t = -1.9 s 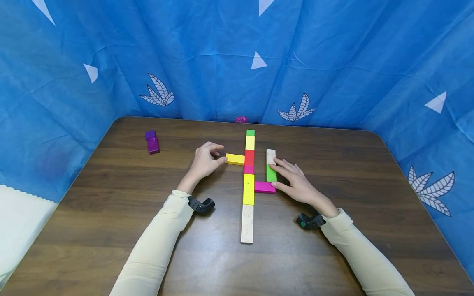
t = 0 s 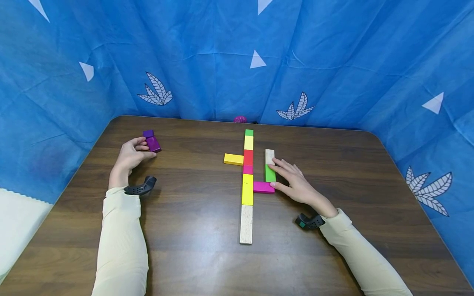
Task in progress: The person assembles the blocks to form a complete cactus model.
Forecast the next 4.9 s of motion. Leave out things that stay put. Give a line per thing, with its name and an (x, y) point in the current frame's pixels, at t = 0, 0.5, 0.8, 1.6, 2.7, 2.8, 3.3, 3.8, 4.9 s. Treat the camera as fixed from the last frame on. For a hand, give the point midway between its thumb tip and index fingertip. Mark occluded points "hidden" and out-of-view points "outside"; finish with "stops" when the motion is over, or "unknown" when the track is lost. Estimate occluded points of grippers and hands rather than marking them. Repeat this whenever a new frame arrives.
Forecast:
long purple rectangular block: (153, 144) (155, 144) (155, 144) (166, 138) (221, 139) (222, 141) (223, 145) stops
left hand: (146, 145) (147, 145) (147, 145) (159, 137) (217, 140) (217, 141) (218, 144) (219, 146) (222, 147)

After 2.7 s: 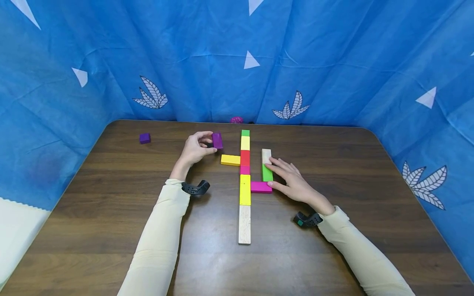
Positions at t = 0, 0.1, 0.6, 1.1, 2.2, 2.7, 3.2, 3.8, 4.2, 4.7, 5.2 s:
long purple rectangular block: (217, 141) (218, 142) (219, 146) (220, 147) (223, 147) stops
left hand: (213, 141) (213, 142) (214, 145) (215, 147) (218, 148) (219, 148) (219, 148) (199, 135) (145, 125) (139, 135) (139, 139)

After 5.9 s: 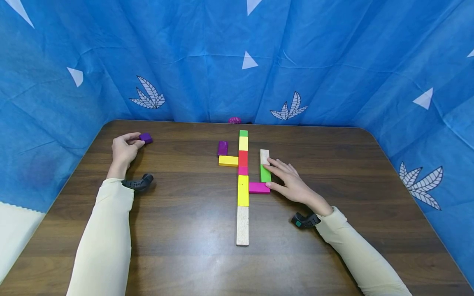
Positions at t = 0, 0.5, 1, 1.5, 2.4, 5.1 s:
small dark purple square block: (146, 138) (175, 127) (208, 130) (217, 135) (221, 137) hidden
left hand: (138, 136) (169, 126) (203, 128) (212, 134) (214, 136) unknown

